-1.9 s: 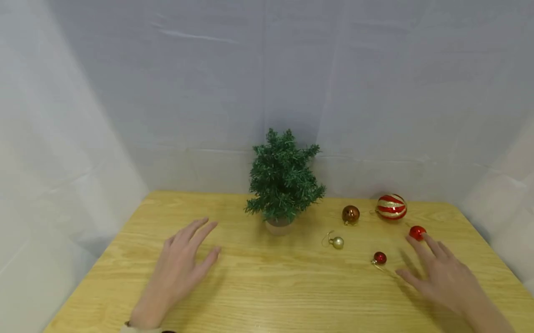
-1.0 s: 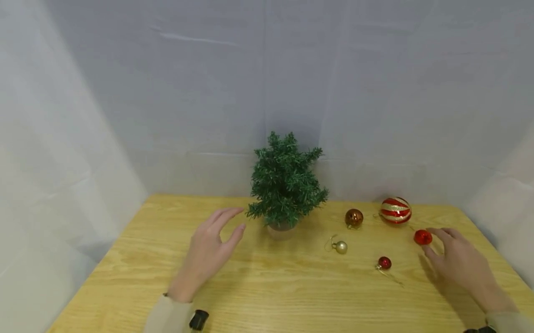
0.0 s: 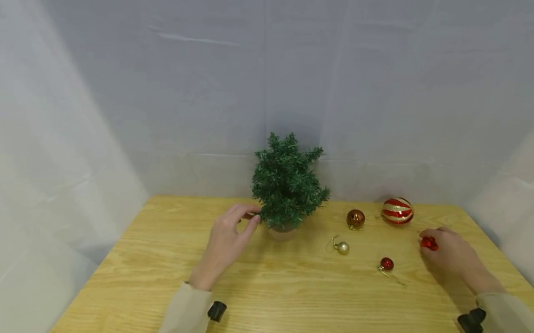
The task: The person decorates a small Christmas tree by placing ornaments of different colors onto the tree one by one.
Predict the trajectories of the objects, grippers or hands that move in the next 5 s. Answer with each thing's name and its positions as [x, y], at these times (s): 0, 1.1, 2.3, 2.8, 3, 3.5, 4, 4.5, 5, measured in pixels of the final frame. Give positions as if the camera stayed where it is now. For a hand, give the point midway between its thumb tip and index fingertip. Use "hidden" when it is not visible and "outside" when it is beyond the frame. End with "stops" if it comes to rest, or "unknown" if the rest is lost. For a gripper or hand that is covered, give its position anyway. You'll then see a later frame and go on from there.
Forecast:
shiny bright red ball ornament: [428, 243] [407, 242] [378, 237] [366, 234] [362, 232] [357, 231] [352, 230] [343, 227] [331, 229]
left hand: [254, 213] [251, 213] [251, 212] [253, 215] [253, 215] [257, 218] [257, 219] [259, 218] [280, 223]
right hand: [408, 239] [390, 242] [367, 239] [355, 236] [351, 234] [347, 232] [342, 232] [335, 230] [324, 232]

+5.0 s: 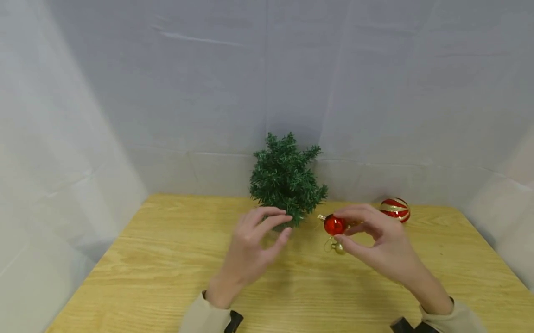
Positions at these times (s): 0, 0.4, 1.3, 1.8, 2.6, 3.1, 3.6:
shiny bright red ball ornament: [335, 225] [326, 231] [336, 236] [338, 247] [310, 240] [300, 220] [296, 200]
left hand: [283, 223] [296, 232] [293, 233] [296, 235] [292, 224] [287, 208] [280, 188]
right hand: [328, 228] [320, 233] [318, 238] [306, 240] [307, 226] [305, 208] [300, 190]

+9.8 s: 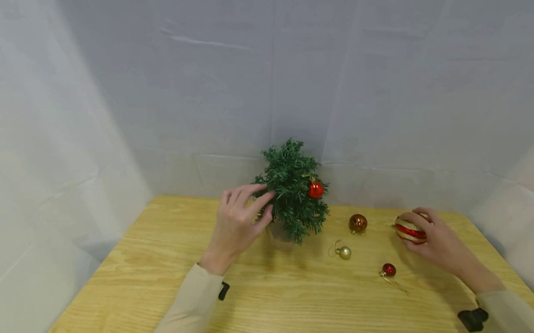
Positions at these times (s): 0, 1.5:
large red and gold striped ornament: [412, 228] [398, 227]

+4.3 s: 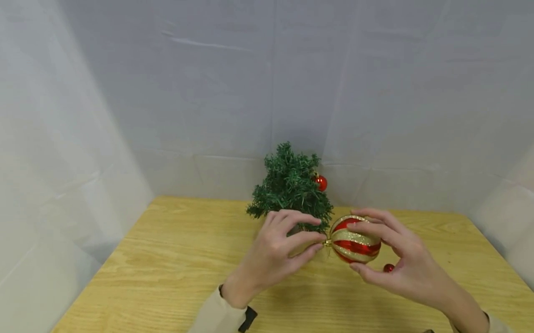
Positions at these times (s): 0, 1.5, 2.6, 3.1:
large red and gold striped ornament: [355, 240] [358, 240] [325, 279] [307, 265]
left hand: [314, 242] [314, 246] [307, 243] [295, 230]
right hand: [341, 244] [324, 245] [323, 247] [313, 234]

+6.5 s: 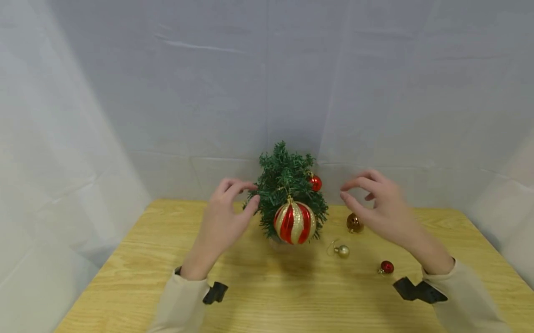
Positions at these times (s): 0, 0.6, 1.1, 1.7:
left hand: [253, 193] [248, 203] [243, 198] [248, 198]
right hand: [331, 195] [361, 216] [363, 237] [367, 256]

